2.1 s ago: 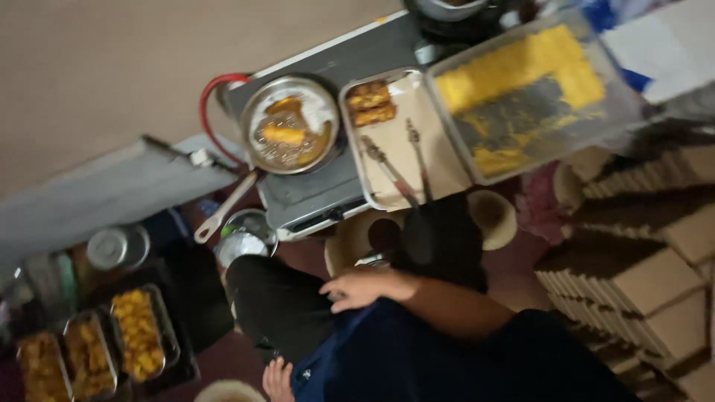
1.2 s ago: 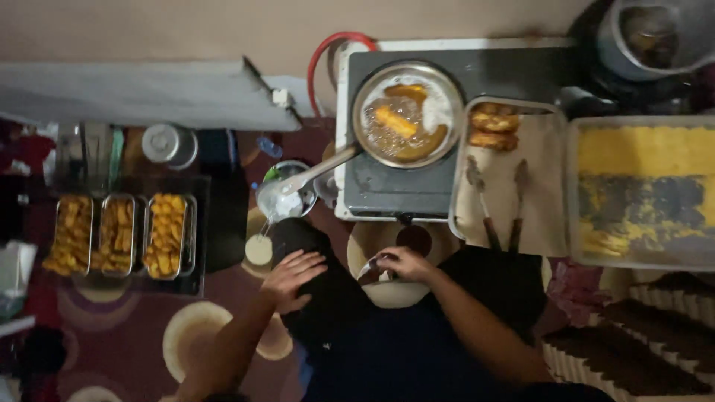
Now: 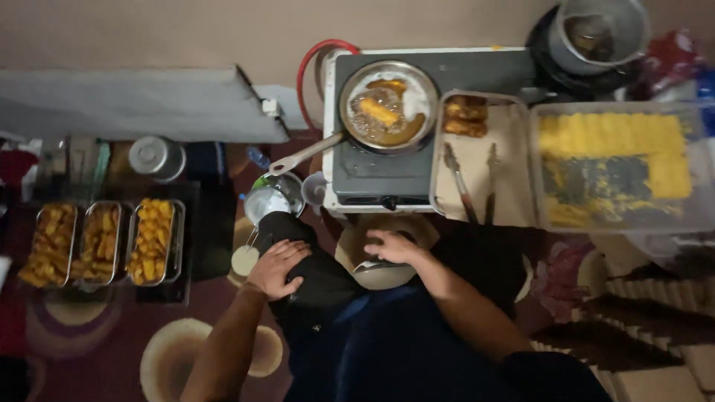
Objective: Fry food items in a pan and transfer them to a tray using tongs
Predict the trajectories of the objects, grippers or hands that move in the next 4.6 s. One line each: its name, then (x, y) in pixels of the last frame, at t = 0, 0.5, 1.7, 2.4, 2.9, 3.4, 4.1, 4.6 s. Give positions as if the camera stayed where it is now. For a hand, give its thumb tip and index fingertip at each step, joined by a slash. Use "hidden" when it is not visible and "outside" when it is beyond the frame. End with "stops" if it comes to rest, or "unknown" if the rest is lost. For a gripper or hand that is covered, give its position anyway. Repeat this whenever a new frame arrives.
metal tongs with red and black grips: (475, 184) (475, 184) (475, 184) (475, 184) (475, 184) (475, 184) (502, 179) (509, 159)
left hand: (305, 281)/(313, 252) (401, 261)/(392, 254) (389, 234)/(376, 240) (385, 235)/(375, 239) (384, 247)/(380, 246) (379, 260)/(378, 249) (384, 258)/(378, 250) (378, 264)/(373, 252)
right hand: (365, 247)/(369, 228) (380, 274)/(381, 267) (364, 252)/(374, 258) (364, 254)/(373, 257) (362, 260)/(366, 255) (433, 234)/(431, 225) (475, 203)/(505, 191) (493, 191)/(530, 179)

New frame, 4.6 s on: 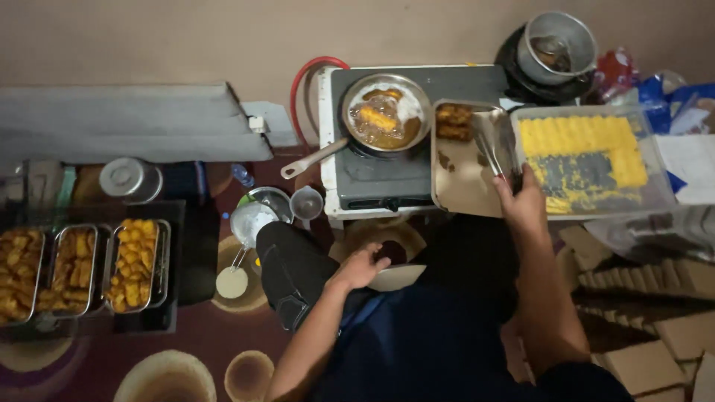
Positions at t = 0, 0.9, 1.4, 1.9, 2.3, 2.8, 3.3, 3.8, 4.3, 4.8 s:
metal tongs with red and black grips: (502, 151) (410, 122) (408, 115) (408, 110) (421, 101) (410, 111) (408, 120) (426, 107) (410, 125) (415, 110)
golden breaded roll: (378, 118) (378, 118) (378, 109) (374, 100) (379, 106) (380, 103) (379, 109) (392, 115) (389, 114) (383, 116)
left hand: (389, 256)/(381, 247) (339, 311)/(284, 310) stops
right hand: (496, 176)/(525, 164) (418, 135)/(419, 117) (416, 131)/(421, 106) (417, 122)/(422, 115) (431, 116)/(445, 116) (416, 128)/(425, 118) (420, 135)/(433, 129) (437, 122)/(444, 101) (419, 144)/(430, 123) (433, 118)/(438, 123)

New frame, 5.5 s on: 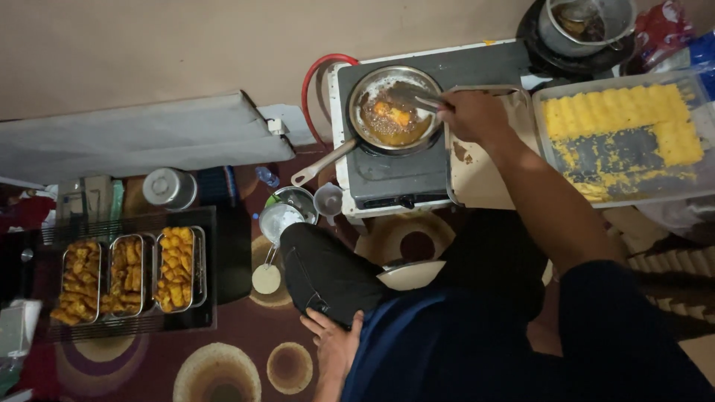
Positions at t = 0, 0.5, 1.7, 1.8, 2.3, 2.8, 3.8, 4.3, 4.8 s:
metal tongs with red and black grips: (428, 100) (430, 96) (439, 102) (446, 108) (487, 116) (497, 172) stops
right hand: (441, 112)/(443, 111) (440, 108)/(438, 103) (443, 120)/(449, 110) (456, 116)/(455, 119) (503, 146)/(511, 130) (497, 198)/(518, 173) (405, 245)/(401, 218) (391, 257)/(386, 246) (390, 267)/(385, 258)

